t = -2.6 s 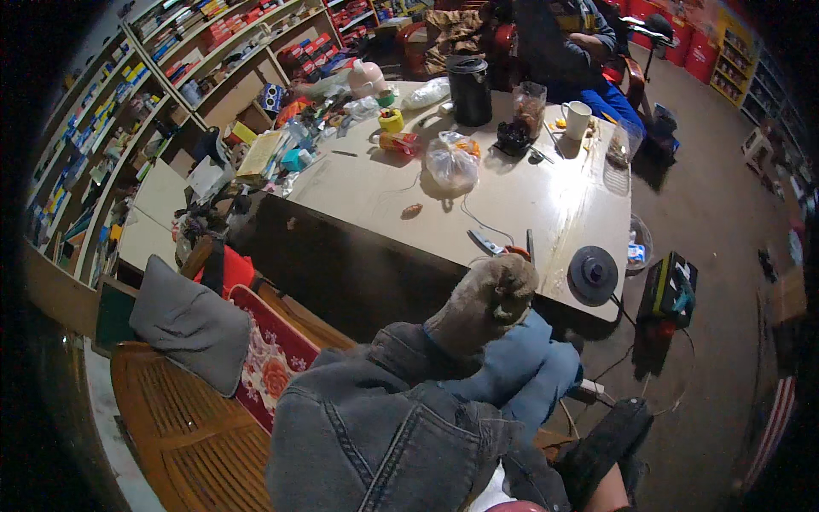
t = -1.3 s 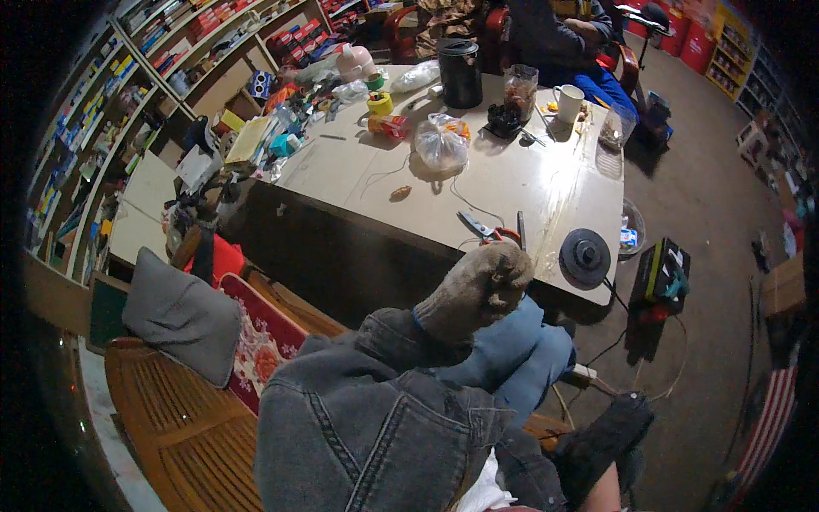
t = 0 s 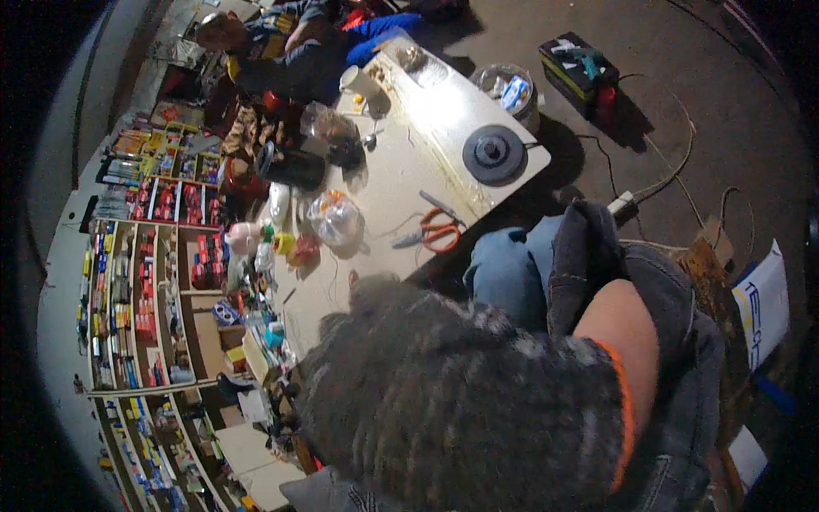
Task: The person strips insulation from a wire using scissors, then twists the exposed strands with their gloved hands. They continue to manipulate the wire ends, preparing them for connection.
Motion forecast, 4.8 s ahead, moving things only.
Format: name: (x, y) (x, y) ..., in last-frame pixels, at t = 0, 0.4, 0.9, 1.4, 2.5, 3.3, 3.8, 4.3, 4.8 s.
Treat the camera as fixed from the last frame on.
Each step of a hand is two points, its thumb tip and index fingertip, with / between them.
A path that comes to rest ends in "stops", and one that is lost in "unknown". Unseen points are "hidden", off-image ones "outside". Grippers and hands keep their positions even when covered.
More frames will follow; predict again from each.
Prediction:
thin blue wire: hidden hidden (379, 322) (399, 296) (428, 284) (440, 277) (426, 272) (444, 281) (438, 276)
left hand: (358, 313)/(374, 300) (359, 312)/(377, 304) (366, 316)/(389, 315) (380, 303)/(399, 304) (431, 294)/(415, 275) (428, 286)/(444, 286) (420, 274)/(399, 253) (438, 308)/(439, 285) (432, 274)/(414, 259)
right hand: (388, 312)/(348, 272) (382, 312)/(343, 275) (377, 336)/(336, 300) (414, 291)/(402, 258) (431, 295)/(425, 286) (449, 271)/(446, 265) (442, 284)/(451, 287) (450, 274)/(454, 273) (461, 295)/(453, 280)

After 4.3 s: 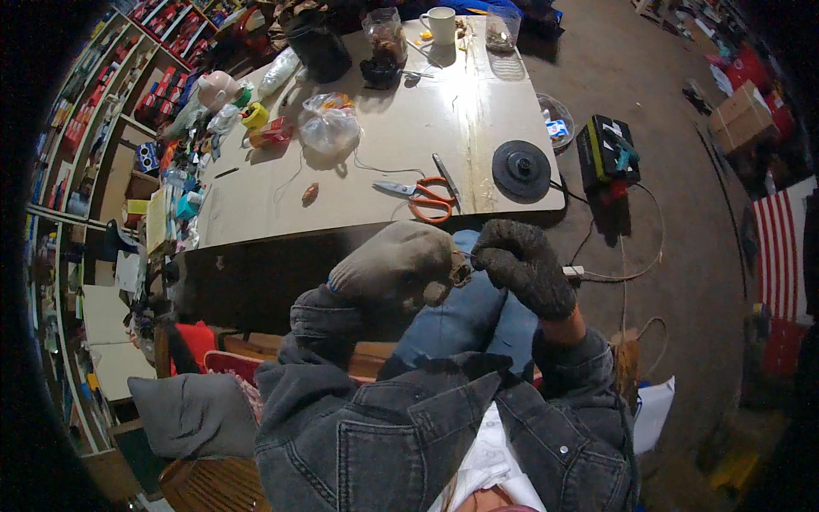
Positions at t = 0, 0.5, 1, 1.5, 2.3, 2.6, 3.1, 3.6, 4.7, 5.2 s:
thin blue wire: (466, 260) (455, 250) (431, 248) (457, 264) (456, 259) (460, 263) (463, 251) (469, 249) (466, 257) (481, 272)
left hand: (444, 282)/(458, 261) (452, 246)/(450, 222) (396, 241)/(385, 202) (446, 259)/(441, 221) (445, 268)/(444, 233) (461, 265)/(444, 219) (460, 258)/(442, 211) (464, 255)/(448, 205) (458, 270)/(455, 215) (461, 287)/(472, 268)
right hand: (480, 259)/(479, 258) (464, 280)/(462, 262) (482, 247)/(477, 245) (476, 267)/(473, 246) (476, 260)/(474, 246) (477, 254)/(476, 243) (481, 250)/(484, 239) (483, 247)/(482, 240) (490, 265)/(490, 255) (495, 271)/(491, 265)

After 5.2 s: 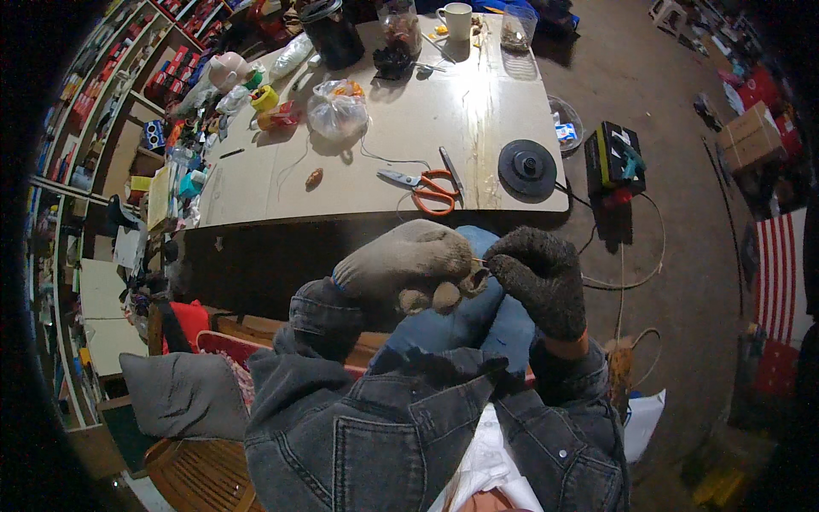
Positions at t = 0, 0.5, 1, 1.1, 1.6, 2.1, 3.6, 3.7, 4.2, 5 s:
thin blue wire: (480, 265) (472, 261) (472, 281) (474, 280) (474, 253) (456, 259) (436, 251) (436, 251) (403, 257) (353, 223)
left hand: (458, 278)/(472, 260) (463, 262)/(472, 227) (449, 241)/(462, 269) (465, 275)/(467, 278) (471, 262)/(469, 237) (453, 264)/(453, 246) (423, 260)/(425, 236) (421, 262)/(426, 240) (375, 260)/(391, 246) (338, 240)/(352, 220)
right hand: (494, 265)/(491, 258) (478, 266)/(482, 258) (484, 283)/(480, 272) (490, 281)/(486, 270) (487, 257)/(485, 254) (462, 313)/(456, 278) (435, 289)/(434, 273) (433, 289)/(433, 275) (417, 274)/(415, 254) (461, 178)/(469, 179)

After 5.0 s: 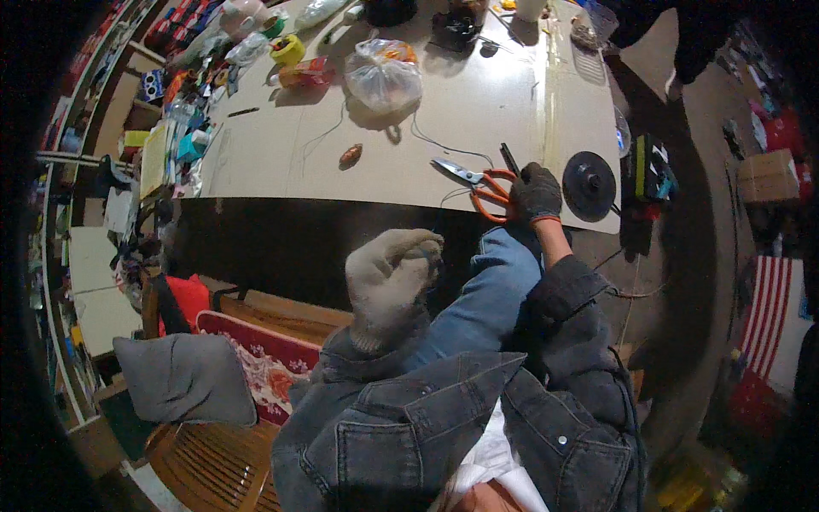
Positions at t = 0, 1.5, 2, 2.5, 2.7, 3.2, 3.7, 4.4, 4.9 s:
thin blue wire: (433, 246) (507, 296) (504, 292) hidden hidden hidden (515, 460) (537, 412) (581, 388)
slim black pointed cutting tool: (513, 166) (542, 285) (541, 277) (529, 293) (528, 326) (491, 450) (535, 468) (597, 444) (631, 393)
left hand: (413, 266)/(430, 241) (505, 301)/(503, 282) (505, 302)/(510, 284) (527, 293)/(519, 269) (531, 303)/(518, 281) (535, 411)/(519, 390) (516, 461)/(521, 450) (542, 403)/(541, 395) (589, 389)/(587, 373)
right hand: (517, 177)/(524, 178) (527, 329)/(506, 321) (511, 321)/(501, 304) (510, 299)/(503, 274) (501, 319)/(492, 310) (468, 407)/(468, 404) (491, 461)/(485, 456) (532, 430)/(534, 422) (556, 414)/(559, 405)

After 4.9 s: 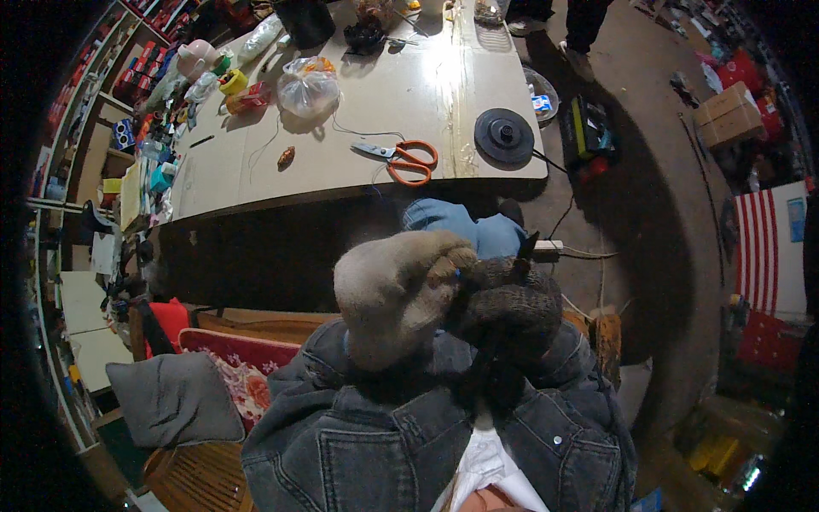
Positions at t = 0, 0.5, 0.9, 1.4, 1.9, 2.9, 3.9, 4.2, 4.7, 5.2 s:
thin blue wire: (457, 273) (454, 304) (438, 312) (437, 307) (436, 299) (425, 254) (420, 244) (415, 247) (412, 250) (407, 245)
slim black pointed cutting tool: (521, 266) (502, 330) (483, 331) (472, 328) (466, 324) (481, 294) (445, 270) (430, 269) (427, 266) (426, 263)
left hand: (462, 268)/(463, 257) (473, 288)/(474, 265) (444, 319)/(447, 290) (418, 307)/(411, 294) (425, 306)/(420, 285) (428, 289)/(428, 250) (426, 266)/(432, 242) (410, 267)/(426, 244) (410, 269)/(426, 250) (405, 255)/(428, 241)
right hand: (465, 330)/(451, 307) (486, 348)/(500, 305) (471, 363)/(482, 320) (469, 368)/(483, 321) (465, 361)/(482, 309) (459, 345)/(477, 281) (446, 348)/(443, 288) (438, 347)/(432, 299) (429, 349)/(419, 307) (432, 357)/(426, 317)

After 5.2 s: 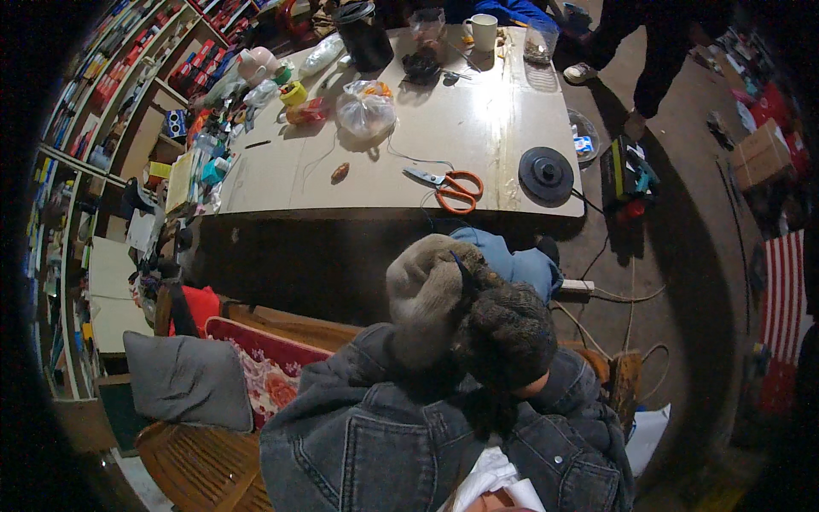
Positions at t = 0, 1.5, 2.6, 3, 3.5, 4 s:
left hand: (450, 264)/(471, 256) (460, 270)/(476, 258) (466, 278)/(479, 264) (459, 268)/(475, 258) (452, 248)/(476, 249) (458, 250)/(471, 239)
right hand: (459, 366)/(461, 325) (469, 369)/(473, 306) (472, 374)/(475, 309) (463, 366)/(464, 315) (454, 354)/(452, 308) (457, 344)/(464, 292)

